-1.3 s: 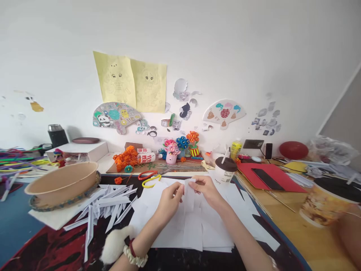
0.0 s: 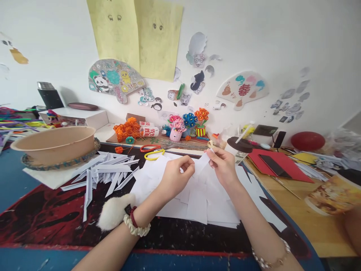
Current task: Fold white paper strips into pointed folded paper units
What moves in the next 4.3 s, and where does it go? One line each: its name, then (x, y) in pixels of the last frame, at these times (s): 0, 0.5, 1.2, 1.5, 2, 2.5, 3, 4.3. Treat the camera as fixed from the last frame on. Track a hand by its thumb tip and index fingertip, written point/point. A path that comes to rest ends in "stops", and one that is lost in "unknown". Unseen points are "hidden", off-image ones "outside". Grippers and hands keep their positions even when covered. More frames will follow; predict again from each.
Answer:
white paper strip: (201, 164) (200, 161) (197, 158) (197, 155) (195, 156) (192, 156) (188, 160) (192, 172)
left hand: (192, 167)/(194, 173) (186, 166)/(189, 171) (181, 161)/(185, 166) (181, 151)/(183, 158) (187, 152)/(184, 156) (185, 152)/(182, 158) (191, 159)/(188, 162) (190, 170)/(189, 172)
right hand: (208, 150)/(207, 153) (209, 150)/(209, 151) (209, 149)/(210, 151) (211, 148)/(213, 151) (207, 151)/(210, 153) (203, 153)/(207, 158) (197, 159)/(198, 163) (196, 172)/(198, 178)

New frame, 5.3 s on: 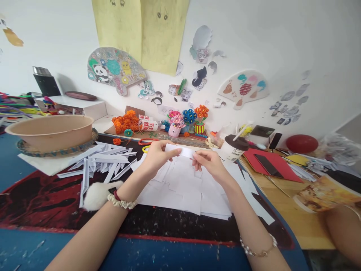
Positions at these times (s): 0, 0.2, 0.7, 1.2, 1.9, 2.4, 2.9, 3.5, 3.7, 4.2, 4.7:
white paper strip: (183, 152) (184, 152) (188, 155) (191, 155) (188, 165) (189, 178) (192, 181) (194, 183) (194, 181) (195, 181) (193, 179)
left hand: (184, 150)/(178, 154) (186, 151)/(181, 155) (190, 160)/(190, 153) (194, 158)/(192, 153) (185, 153)/(185, 156) (189, 156)/(188, 161) (191, 159)/(189, 165) (195, 158)/(191, 165) (194, 158)/(191, 163) (194, 157)/(193, 162) (194, 154)/(192, 161)
right hand: (194, 154)/(193, 162) (194, 153)/(190, 157) (194, 155)/(195, 163) (195, 155)/(192, 154) (193, 157)/(193, 161) (192, 160)/(191, 163) (191, 160)/(192, 167) (193, 161)/(193, 166) (193, 160)/(193, 166) (194, 159)/(193, 165) (195, 157)/(194, 162)

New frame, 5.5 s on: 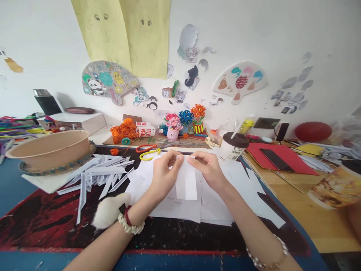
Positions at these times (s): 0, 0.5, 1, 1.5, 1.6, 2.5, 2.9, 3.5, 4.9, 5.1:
white paper strip: (187, 178) (186, 176) (194, 186) (193, 184) (192, 185) (185, 173) stops
left hand: (184, 158)/(183, 162) (187, 154)/(184, 160) (190, 160)/(187, 168) (187, 159)/(186, 168) (187, 158)/(186, 168) (185, 153)/(180, 160) (183, 155)/(182, 163) (182, 155)/(182, 163) (184, 157)/(181, 166) (184, 158)/(180, 168)

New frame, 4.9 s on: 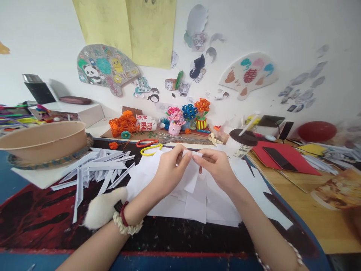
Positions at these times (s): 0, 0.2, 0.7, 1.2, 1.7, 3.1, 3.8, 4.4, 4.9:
white paper strip: (189, 172) (192, 173) (194, 176) (195, 177) (194, 174) (191, 173) (191, 171) (183, 166) (179, 170)
left hand: (190, 154)/(186, 163) (190, 155)/(185, 166) (191, 156)/(190, 166) (190, 156)/(189, 167) (190, 154)/(188, 166) (188, 155)/(184, 168) (188, 153)/(179, 164) (182, 148)/(179, 161) (182, 153)/(176, 161)
right hand: (193, 157)/(193, 161) (193, 157)/(195, 162) (195, 157)/(198, 164) (195, 158)/(197, 162) (195, 157)/(195, 162) (192, 155)/(201, 169) (192, 152)/(207, 165) (183, 151)/(185, 160) (180, 157)/(187, 170)

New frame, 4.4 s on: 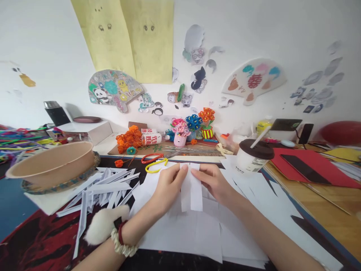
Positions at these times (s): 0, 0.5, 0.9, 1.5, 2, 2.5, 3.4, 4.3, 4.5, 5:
white paper strip: (191, 187) (188, 192) (188, 193) (188, 192) (192, 193) (191, 194) (192, 195) (193, 195) (190, 190) (191, 191)
left hand: (188, 166)/(186, 181) (189, 171)/(184, 181) (187, 173)/(182, 182) (187, 175)/(180, 185) (188, 175)/(181, 188) (186, 176)/(180, 190) (186, 176)/(182, 190) (186, 175)/(180, 189) (186, 174)/(179, 188) (189, 175)/(186, 187)
right hand: (190, 171)/(193, 180) (188, 176)/(196, 191) (186, 179)/(196, 191) (189, 178)/(198, 191) (191, 176)/(195, 188) (191, 177)/(204, 193) (191, 178)/(203, 194) (191, 177)/(204, 192) (190, 178)/(196, 189) (191, 178)/(196, 189)

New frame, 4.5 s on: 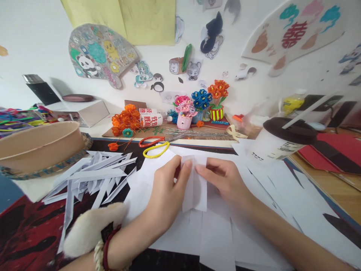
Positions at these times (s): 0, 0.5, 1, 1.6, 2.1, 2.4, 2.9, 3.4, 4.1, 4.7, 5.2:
white paper strip: (194, 183) (195, 183) (198, 186) (198, 184) (196, 183) (198, 185) (194, 178) (194, 173) (194, 173) (195, 181) (195, 179)
left hand: (189, 162)/(179, 179) (193, 164)/(188, 178) (194, 165)/(189, 180) (192, 165)/(185, 182) (198, 166)/(194, 179) (195, 167)/(193, 181) (192, 164)/(189, 177) (194, 164)/(192, 176) (191, 160)/(183, 172) (192, 168)/(179, 178) (193, 170)/(180, 178)
right hand: (195, 168)/(202, 180) (195, 167)/(202, 180) (197, 168)/(201, 181) (197, 166)/(201, 181) (196, 169)/(196, 176) (196, 169)/(200, 182) (197, 167)/(196, 176) (195, 168)/(205, 180) (193, 168)/(197, 177) (192, 177)/(207, 186) (192, 175)/(206, 185)

